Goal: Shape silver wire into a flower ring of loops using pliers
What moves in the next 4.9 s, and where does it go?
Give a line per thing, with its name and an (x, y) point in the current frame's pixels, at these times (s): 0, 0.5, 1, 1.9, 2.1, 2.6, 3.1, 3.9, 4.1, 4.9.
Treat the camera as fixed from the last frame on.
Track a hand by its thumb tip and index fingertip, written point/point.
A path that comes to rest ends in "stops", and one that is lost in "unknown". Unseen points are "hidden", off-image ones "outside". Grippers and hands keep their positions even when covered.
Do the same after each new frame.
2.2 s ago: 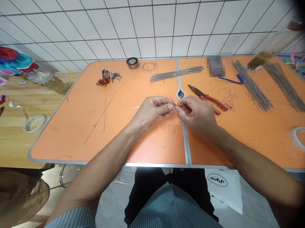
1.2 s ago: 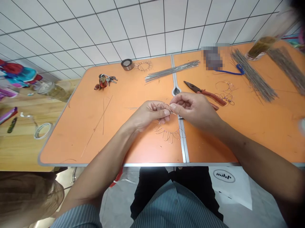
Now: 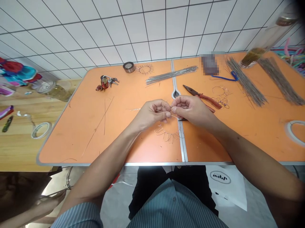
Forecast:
silver wire flower ring of loops: (168, 129) (167, 125) (168, 122) (164, 123) (164, 124) (164, 125) (163, 121) (160, 122) (161, 122) (158, 125)
yellow-handled needle-nose pliers: hidden hidden hidden hidden hidden hidden (190, 118) (199, 121) (201, 114) (176, 108)
left hand: (176, 116)/(169, 111) (174, 103)/(170, 110) (166, 99)/(164, 104) (168, 101)/(165, 107) (168, 101)/(164, 106) (169, 103)/(165, 107) (164, 101)/(161, 105) (161, 97)/(159, 102) stops
right hand: (171, 112)/(173, 110) (170, 111)/(172, 110) (173, 109)/(173, 109) (171, 109)/(169, 111) (170, 109)/(168, 111) (168, 111)/(169, 112) (195, 121)/(196, 115) (202, 125)/(210, 125) (200, 117)/(204, 114) (172, 117)/(184, 110)

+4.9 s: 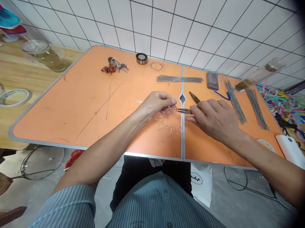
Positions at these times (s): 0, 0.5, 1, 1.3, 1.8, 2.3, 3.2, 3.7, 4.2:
silver wire flower ring of loops: (169, 122) (170, 122) (170, 124) (169, 124) (169, 126) (170, 127) (169, 128) stops
left hand: (178, 101)/(175, 104) (179, 102)/(175, 105) (180, 104)/(176, 108) (178, 103)/(175, 107) (178, 103)/(175, 106) (179, 104)/(175, 108) (179, 105)/(174, 110) (179, 106)/(176, 110) (181, 107)/(177, 111)
right hand: (184, 118)/(192, 115) (184, 118)/(195, 119) (186, 119)/(199, 116) (188, 117)/(199, 113) (188, 118)/(199, 114) (186, 121)/(197, 114) (188, 119)/(201, 117) (188, 120)/(203, 118) (188, 119)/(200, 117)

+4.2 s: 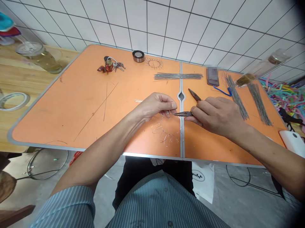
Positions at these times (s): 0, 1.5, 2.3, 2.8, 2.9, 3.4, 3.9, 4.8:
silver wire flower ring of loops: (166, 129) (164, 132) (164, 132) (169, 127) (169, 125) (178, 117) (177, 120) (168, 124)
yellow-handled needle-nose pliers: (187, 114) (188, 117) (186, 118) (192, 111) (196, 108) (191, 107) (191, 107) (181, 106)
left hand: (179, 106)/(174, 110) (180, 110)/(176, 113) (181, 112)/(176, 114) (183, 105)/(176, 108) (183, 101)/(176, 105) (180, 95)/(174, 99) (182, 99)/(174, 103) (176, 103)/(171, 105)
right hand: (187, 118)/(199, 115) (185, 121)/(201, 119) (185, 121)/(197, 121) (189, 114)/(198, 115) (193, 108)/(197, 115) (184, 111)/(186, 117) (185, 110)/(188, 117) (176, 111)/(176, 112)

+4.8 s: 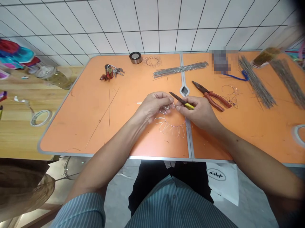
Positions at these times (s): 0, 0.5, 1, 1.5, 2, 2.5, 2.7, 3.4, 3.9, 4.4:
silver wire flower ring of loops: (171, 123) (173, 118) (172, 116) (171, 114) (173, 124) (176, 121) (177, 120) (176, 117) stops
yellow-handled needle-nose pliers: (183, 101) (183, 100) (183, 97) (179, 94) (180, 98) (185, 93) (184, 92) (187, 91) (186, 94) (184, 96)
left hand: (176, 99)/(171, 102) (178, 98)/(173, 104) (176, 100)/(173, 105) (174, 100)/(170, 101) (177, 110)/(174, 112) (181, 108)/(179, 107) (180, 107)/(179, 106) (179, 103)/(174, 100) (179, 98)/(177, 101) (180, 97)/(176, 101)
right hand: (177, 108)/(177, 109) (179, 106)/(178, 107) (178, 104)/(179, 105) (173, 101)/(177, 103) (174, 104)/(179, 106) (179, 101)/(186, 105) (179, 102)/(183, 104) (178, 100)/(182, 100) (178, 104)/(182, 104) (179, 103)/(182, 105)

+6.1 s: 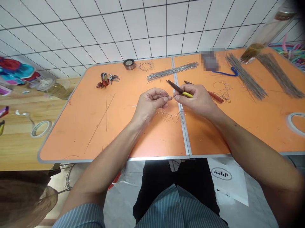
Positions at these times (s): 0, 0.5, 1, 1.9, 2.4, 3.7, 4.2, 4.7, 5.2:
yellow-handled needle-nose pliers: (180, 90) (180, 92) (178, 91) (170, 97) (171, 98) (168, 99) stops
left hand: (172, 98)/(167, 96) (173, 94)/(165, 96) (164, 90)/(159, 92) (163, 88)/(158, 91) (164, 87)/(158, 91) (162, 89)/(159, 94) (161, 86)/(157, 92) (162, 86)/(159, 93) (161, 90)/(159, 94)
right hand: (175, 97)/(176, 99) (174, 97)/(176, 101) (173, 93)/(178, 103) (167, 97)/(176, 110) (170, 98)/(176, 112) (165, 99)/(172, 112) (163, 98)/(170, 110) (166, 98)/(172, 111) (166, 98)/(173, 113)

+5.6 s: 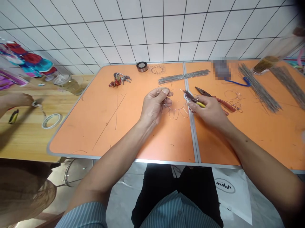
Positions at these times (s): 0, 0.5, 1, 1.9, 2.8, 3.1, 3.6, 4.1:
silver wire flower ring of loops: (175, 111) (181, 121) (179, 121) (179, 122) (179, 121) (176, 121) (174, 123) (175, 124)
yellow-handled needle-nose pliers: (193, 99) (194, 98) (190, 101) (189, 102) (191, 100) (192, 102) (190, 104) (190, 106)
left hand: (173, 86)/(168, 93) (185, 101)/(181, 105) (183, 98)/(178, 101) (185, 100)/(180, 104) (184, 99)/(178, 102) (180, 98)/(177, 101) (181, 99)/(178, 102) (182, 101)/(178, 103)
right hand: (187, 101)/(192, 108) (186, 104)/(188, 105) (185, 106)/(186, 108) (183, 106)/(185, 110) (184, 104)/(189, 110) (189, 105)/(191, 110) (191, 106)/(196, 109) (190, 108)/(198, 109)

